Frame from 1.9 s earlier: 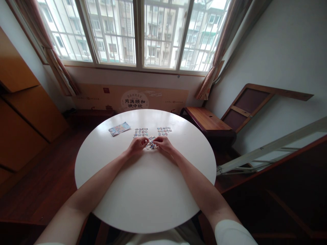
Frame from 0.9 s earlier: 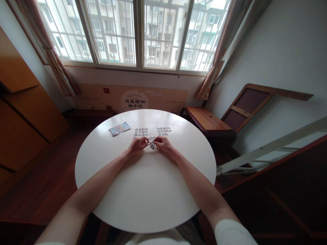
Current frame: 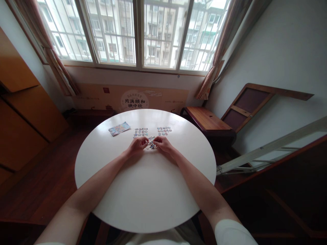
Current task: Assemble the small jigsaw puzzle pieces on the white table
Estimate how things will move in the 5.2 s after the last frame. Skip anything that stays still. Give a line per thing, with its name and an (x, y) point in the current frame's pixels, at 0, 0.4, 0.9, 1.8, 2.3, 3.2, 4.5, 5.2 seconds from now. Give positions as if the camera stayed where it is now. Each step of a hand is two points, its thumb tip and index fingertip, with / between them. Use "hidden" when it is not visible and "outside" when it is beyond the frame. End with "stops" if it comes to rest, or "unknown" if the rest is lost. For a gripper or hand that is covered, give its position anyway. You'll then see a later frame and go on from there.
small jigsaw puzzle piece: (152, 142) (152, 141) (152, 142) (152, 142) (152, 142) (152, 141) (171, 135) (170, 135)
right hand: (152, 143)/(153, 143) (153, 143)/(153, 143) (152, 143)/(154, 143) (153, 143)/(153, 142) (153, 143)/(153, 142) (153, 142)/(153, 142) (172, 136)/(172, 136) (172, 136)/(171, 137)

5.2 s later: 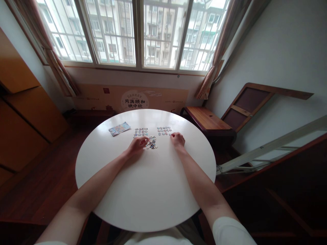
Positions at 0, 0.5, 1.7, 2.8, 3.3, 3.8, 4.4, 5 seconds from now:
right hand: (172, 136)/(171, 136) (170, 136)/(169, 136) (167, 137)/(167, 136) (158, 140)/(157, 140) (159, 140)/(158, 140) (160, 140)/(159, 139) (154, 139)/(153, 139) (152, 141)/(152, 140)

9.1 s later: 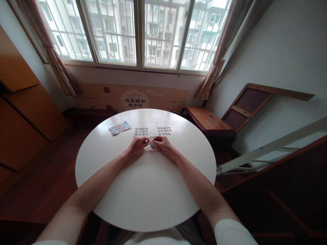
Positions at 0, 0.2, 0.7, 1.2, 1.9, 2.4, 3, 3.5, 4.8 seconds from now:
small jigsaw puzzle piece: (152, 140) (152, 140) (152, 141) (156, 138) (174, 134) stops
right hand: (152, 142)/(153, 141) (152, 142)/(153, 141) (152, 142)/(153, 142) (157, 137)/(157, 137) (175, 135)/(175, 136) (174, 135)/(174, 135) (172, 136)/(170, 135) (173, 136)/(172, 132) (157, 142)/(157, 140)

